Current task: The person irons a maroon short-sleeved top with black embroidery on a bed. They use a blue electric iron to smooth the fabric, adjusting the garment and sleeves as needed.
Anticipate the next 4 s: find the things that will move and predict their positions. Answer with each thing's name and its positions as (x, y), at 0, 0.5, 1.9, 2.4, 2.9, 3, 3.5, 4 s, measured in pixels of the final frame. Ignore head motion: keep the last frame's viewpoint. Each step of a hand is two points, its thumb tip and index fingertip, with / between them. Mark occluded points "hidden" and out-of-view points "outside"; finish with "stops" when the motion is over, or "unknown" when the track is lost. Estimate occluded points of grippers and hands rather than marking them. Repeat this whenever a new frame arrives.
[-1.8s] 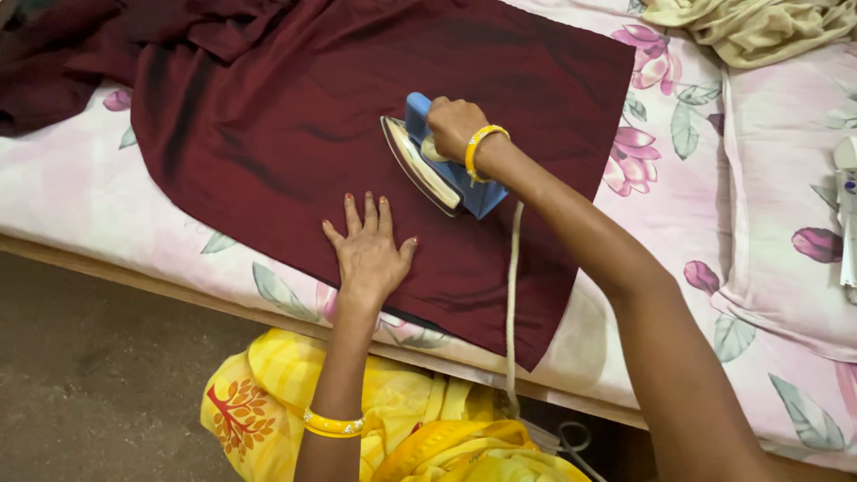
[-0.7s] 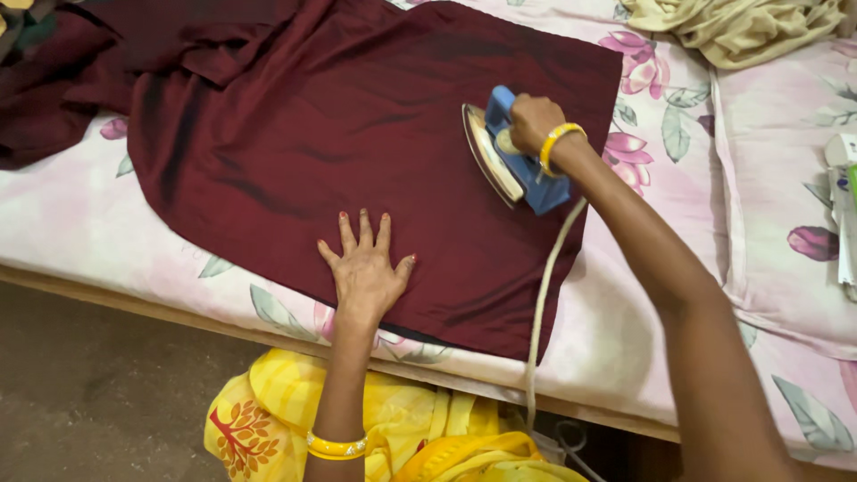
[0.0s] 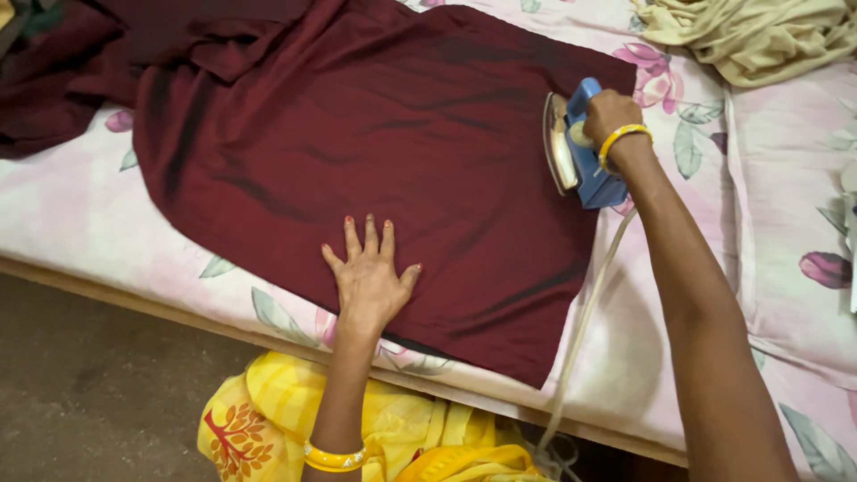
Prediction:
blue electric iron: (581, 145) (595, 215) (687, 210) (678, 194) (674, 204) stops
maroon short-sleeved embroidered top: (355, 161) (355, 161) (355, 161) (355, 161) (355, 161) (355, 161) (402, 179) (376, 177)
left hand: (417, 268)/(385, 221) (455, 270)/(423, 217) (512, 285)/(502, 235) (498, 278)/(494, 240) (367, 280)/(338, 249) (337, 292)/(280, 266) (302, 301)/(260, 283) (277, 241)/(256, 230)
right hand: (594, 117)/(600, 109) (612, 187)/(621, 180) (702, 186)/(702, 187) (709, 194)/(711, 206) (549, 270)/(552, 235) (494, 330)/(492, 282) (462, 337)/(439, 302) (474, 348)/(460, 337)

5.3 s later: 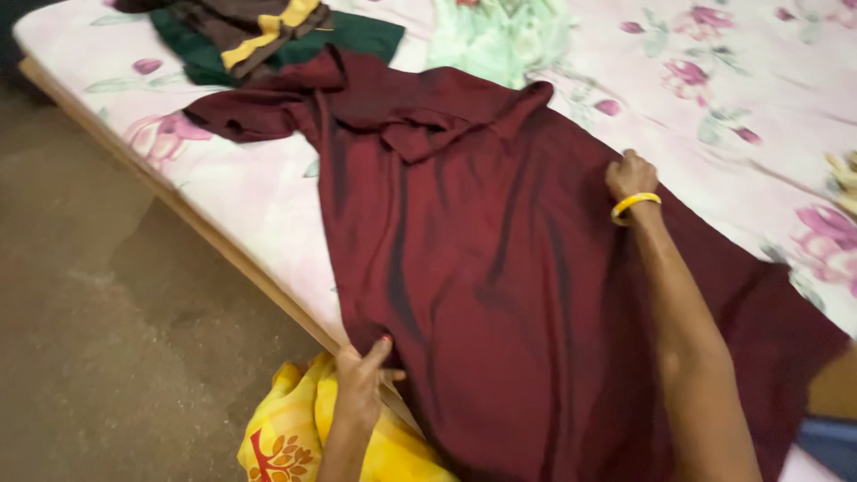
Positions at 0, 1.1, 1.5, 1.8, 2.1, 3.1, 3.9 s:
maroon short-sleeved embroidered top: (509, 268) (562, 262) (554, 258) (559, 253) (558, 223) (476, 175) (467, 165)
left hand: (387, 337)/(388, 325) (457, 420)/(461, 406) (436, 382)/(445, 366) (405, 234)/(398, 194) (369, 160)/(361, 115) (344, 121)/(326, 112) (323, 119)/(316, 120)
right hand: (617, 162)/(626, 163) (755, 183)/(759, 186) (657, 155)/(664, 153) (524, 215)/(517, 178) (524, 193)/(521, 166) (457, 125)/(470, 116) (447, 125)/(461, 125)

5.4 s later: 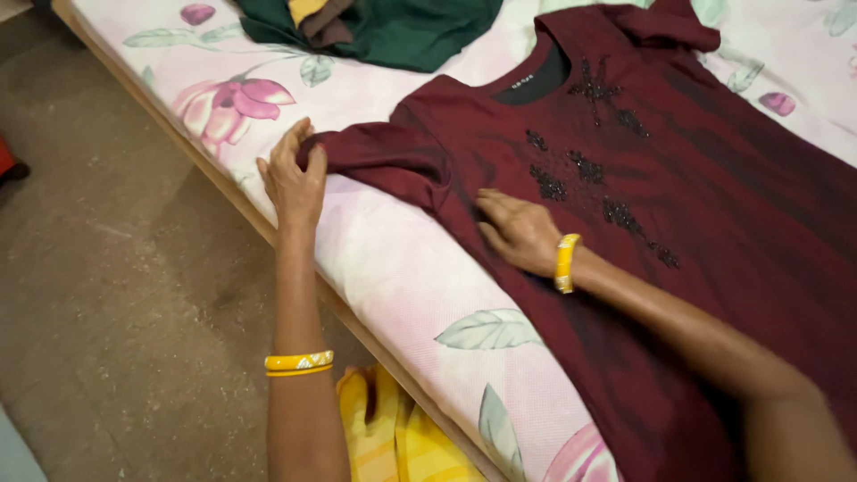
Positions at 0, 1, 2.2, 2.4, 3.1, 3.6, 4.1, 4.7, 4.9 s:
maroon short-sleeved embroidered top: (649, 234) (635, 232) (634, 221) (633, 215) (626, 212) (657, 269) stops
left hand: (324, 148)/(311, 123) (287, 142)/(286, 141) (294, 156)/(282, 158) (282, 161)/(271, 154) (283, 168)/(265, 156) (339, 233)/(344, 199) (384, 250)/(381, 193) (560, 304)/(558, 257) (567, 327)/(561, 280)
right hand: (483, 227)/(479, 199) (362, 244)/(359, 200) (421, 112)/(422, 111) (428, 85)/(430, 86) (394, 225)/(391, 198) (398, 228)/(390, 207) (513, 352)/(510, 314) outside/(853, 471) outside

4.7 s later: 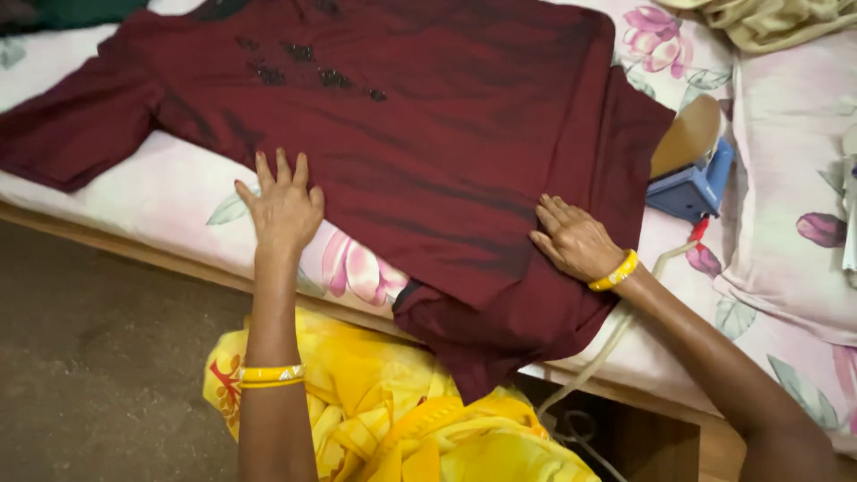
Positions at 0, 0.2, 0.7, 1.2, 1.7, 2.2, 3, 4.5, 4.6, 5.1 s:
blue electric iron: (691, 161) (691, 161) (691, 161) (694, 163) (607, 128) (465, 190) (444, 176) (470, 259) (465, 258) (392, 218)
left hand: (316, 190)/(299, 154) (328, 205)/(308, 171) (468, 241)/(459, 195) (478, 255)/(466, 207) (505, 310)/(499, 282) (369, 209)/(347, 176) (311, 183)/(248, 151) (276, 178)/(233, 153) stops
right hand: (536, 237)/(542, 207) (545, 245)/(552, 222) (760, 138)/(759, 151) (713, 164)/(717, 170) (624, 127)/(631, 68) (477, 168)/(464, 128) (448, 155)/(451, 132) (481, 247)/(464, 199) (476, 243)/(463, 195) (399, 199)/(399, 172)

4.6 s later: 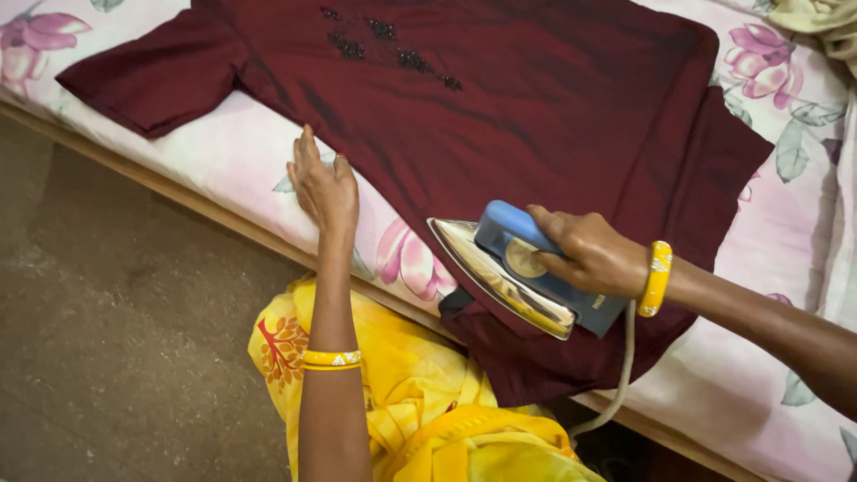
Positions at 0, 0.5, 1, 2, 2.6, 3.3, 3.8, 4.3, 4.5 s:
blue electric iron: (525, 270) (453, 217) (515, 272) (441, 209) (373, 157) (354, 155) (357, 158) (329, 146) (352, 146)
maroon short-sleeved embroidered top: (482, 141) (482, 141) (482, 141) (468, 120) (466, 128) (458, 107) (465, 114) stops
left hand: (341, 157)/(304, 127) (342, 159)/(304, 132) (298, 136)/(253, 113) (262, 116)/(226, 95) (258, 105)/(208, 89) (240, 101)/(207, 90) (208, 111)/(181, 98) (212, 125)/(188, 113) (238, 97)/(191, 79)
right hand: (538, 257)/(531, 205) (463, 199)/(467, 172) (528, 258)/(528, 207) (447, 189)/(456, 166) (364, 132)/(377, 112) (343, 130)/(353, 110) (353, 136)/(357, 115) (314, 119)/(320, 101) (349, 126)/(354, 103)

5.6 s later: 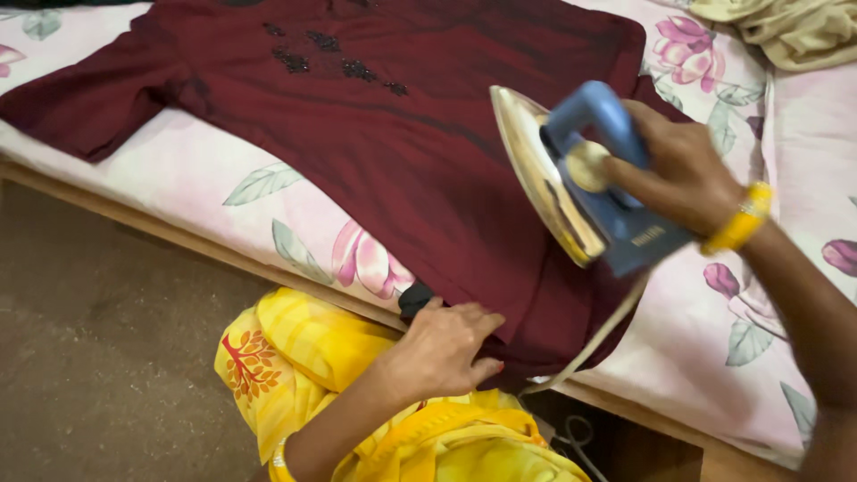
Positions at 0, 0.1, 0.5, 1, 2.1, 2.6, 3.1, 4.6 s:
blue electric iron: (589, 177) (545, 157) (492, 177) (471, 150) (409, 132) (415, 147) (388, 123) (485, 137)
maroon short-sleeved embroidered top: (428, 147) (415, 127) stops
left hand: (496, 365)/(494, 315) (488, 332)/(485, 288) (433, 228)/(403, 179) unknown
right hand: (604, 165)/(613, 106) (558, 141)/(567, 90) (492, 152)/(506, 131) (470, 120)/(481, 107) (401, 99)/(409, 85) (405, 119)/(414, 101) (380, 97)/(387, 82) (482, 108)/(498, 93)

